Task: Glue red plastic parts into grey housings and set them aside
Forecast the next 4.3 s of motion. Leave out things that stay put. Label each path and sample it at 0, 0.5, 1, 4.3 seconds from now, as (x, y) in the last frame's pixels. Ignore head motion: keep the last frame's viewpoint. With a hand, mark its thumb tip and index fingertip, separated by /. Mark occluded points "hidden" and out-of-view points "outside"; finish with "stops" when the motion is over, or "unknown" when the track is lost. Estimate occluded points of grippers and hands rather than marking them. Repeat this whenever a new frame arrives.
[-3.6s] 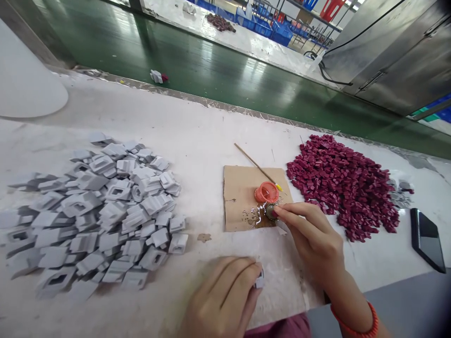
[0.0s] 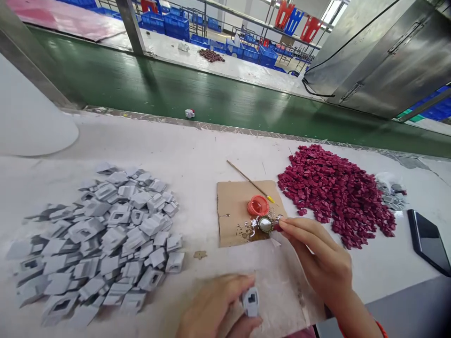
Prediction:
grey plastic housing: (226, 257) (251, 294) (248, 291) hidden
red plastic part: (279, 225) (268, 224) (260, 294) hidden
right hand: (291, 236)/(280, 228) (280, 231)/(266, 224) (275, 303)/(266, 298) (286, 229)/(273, 224)

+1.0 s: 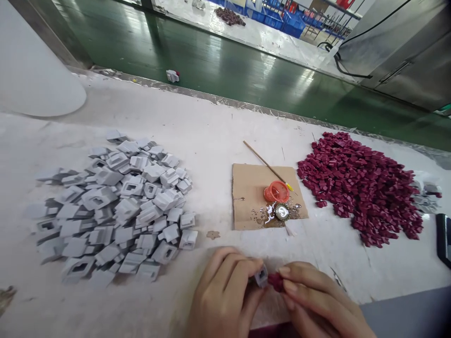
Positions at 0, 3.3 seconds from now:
right hand: (292, 291)/(285, 287) (307, 220)/(295, 213)

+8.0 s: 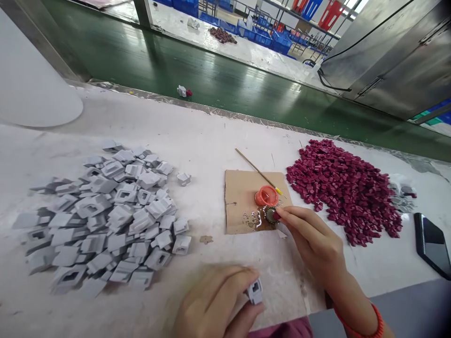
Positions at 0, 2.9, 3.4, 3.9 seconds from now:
red plastic part: hidden (333, 260) (287, 215) (277, 214)
right hand: (288, 222)/(276, 212) (335, 262)/(334, 248) (297, 221)/(289, 212) (289, 221)/(278, 215)

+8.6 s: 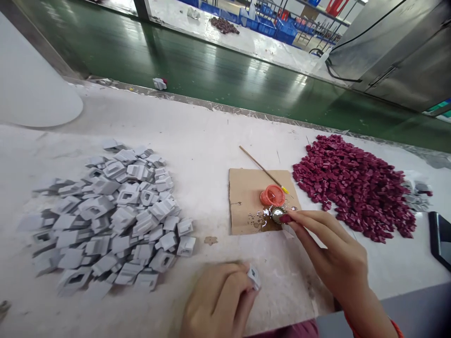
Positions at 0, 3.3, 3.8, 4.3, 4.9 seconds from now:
grey plastic housing: (186, 246) hidden (253, 277) stops
red plastic part: hidden (321, 240) (285, 215) (285, 215) (271, 276)
right hand: (297, 226)/(290, 216) (324, 243)/(328, 230) (292, 220)/(286, 213) (291, 220)/(286, 213) (280, 282)/(276, 274)

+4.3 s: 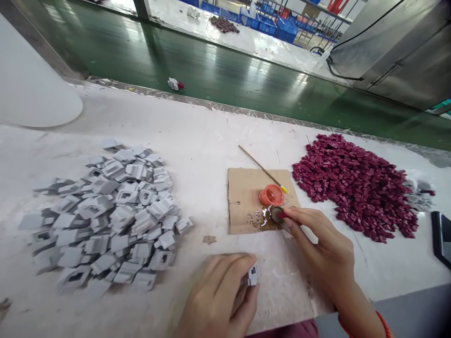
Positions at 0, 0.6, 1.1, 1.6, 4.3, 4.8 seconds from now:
red plastic part: (283, 215) (269, 275) (259, 270) (261, 270) hidden hidden
grey plastic housing: (184, 224) (184, 224) (184, 224) (184, 224) hidden (211, 257)
red plastic part: hidden hidden hidden hidden (349, 238) (338, 233)
left hand: (243, 280)/(255, 262) (241, 281)/(251, 267) (235, 279)/(254, 264) (233, 277)/(255, 263) (179, 224)/(199, 227) (214, 265)/(233, 258)
right hand: (290, 220)/(285, 212) (278, 281)/(273, 273) (271, 280)/(262, 270) (276, 281)/(265, 276) (359, 247)/(350, 231) (340, 238)/(340, 228)

